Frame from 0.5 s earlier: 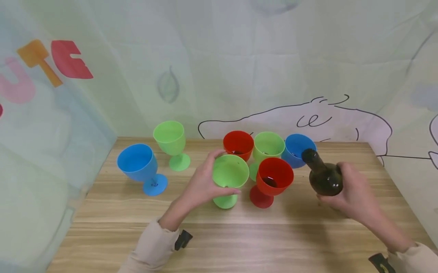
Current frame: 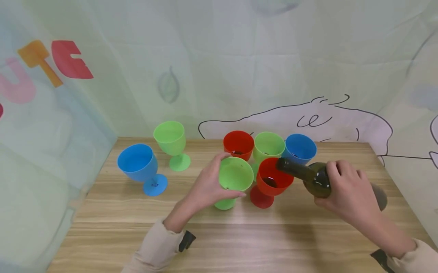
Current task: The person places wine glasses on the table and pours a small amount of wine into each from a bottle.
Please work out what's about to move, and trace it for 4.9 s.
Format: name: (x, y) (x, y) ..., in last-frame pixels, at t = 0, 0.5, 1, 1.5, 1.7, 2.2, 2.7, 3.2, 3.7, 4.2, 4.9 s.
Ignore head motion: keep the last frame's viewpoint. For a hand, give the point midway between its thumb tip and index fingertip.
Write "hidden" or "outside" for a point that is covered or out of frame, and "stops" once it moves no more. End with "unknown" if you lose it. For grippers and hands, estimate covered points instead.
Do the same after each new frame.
dark green wine bottle: (333, 184) (335, 180) (335, 177) (336, 173) (337, 172) stops
left hand: (229, 172) (235, 172) (238, 174) stops
right hand: (313, 183) (309, 178) (302, 178) (301, 175) stops

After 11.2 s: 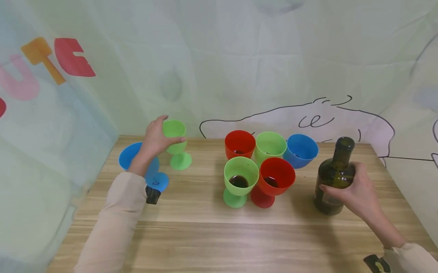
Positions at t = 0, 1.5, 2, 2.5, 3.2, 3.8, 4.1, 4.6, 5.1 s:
dark green wine bottle: (335, 180) (334, 179) (334, 179) (334, 181) (337, 180) (336, 180) (333, 176) (326, 173) (314, 170)
green plastic goblet: (174, 143) (186, 145) (196, 155) (199, 164) (199, 170) (201, 171) (201, 170) (206, 171) (209, 170)
left hand: (168, 126) (176, 131) (187, 142) (189, 150) (192, 159) (195, 161) (195, 160) (200, 162) (204, 163)
right hand: (325, 174) (324, 174) (325, 174) (324, 174) (326, 173) (323, 174) (318, 173) (304, 172) (289, 169)

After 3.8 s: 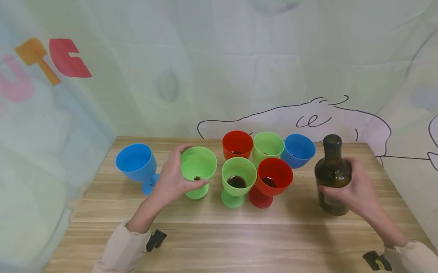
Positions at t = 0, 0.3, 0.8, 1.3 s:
dark green wine bottle: (333, 180) (331, 176) (323, 173) (312, 170)
left hand: (192, 162) (192, 161) (198, 163) (202, 164)
right hand: (321, 173) (316, 172) (302, 172) (287, 169)

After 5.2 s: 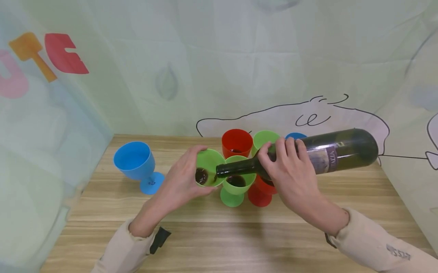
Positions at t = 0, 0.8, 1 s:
dark green wine bottle: (300, 156) (299, 165) (298, 167)

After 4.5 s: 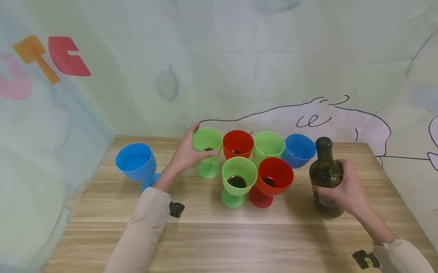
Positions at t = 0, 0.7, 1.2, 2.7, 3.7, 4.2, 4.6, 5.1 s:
dark green wine bottle: (327, 180) (327, 181) (327, 180) (327, 181) (326, 181) (323, 180) (323, 176) (315, 170)
blue plastic goblet: (141, 168) (141, 168) (141, 168) (140, 168) (178, 174) (194, 175) (195, 174) (205, 171)
left hand: (199, 137) (181, 144) (146, 149) (126, 156) (173, 164) (190, 167) (192, 166) (201, 166)
right hand: (315, 174) (315, 174) (314, 175) (314, 174) (312, 174) (307, 175) (303, 173) (290, 168)

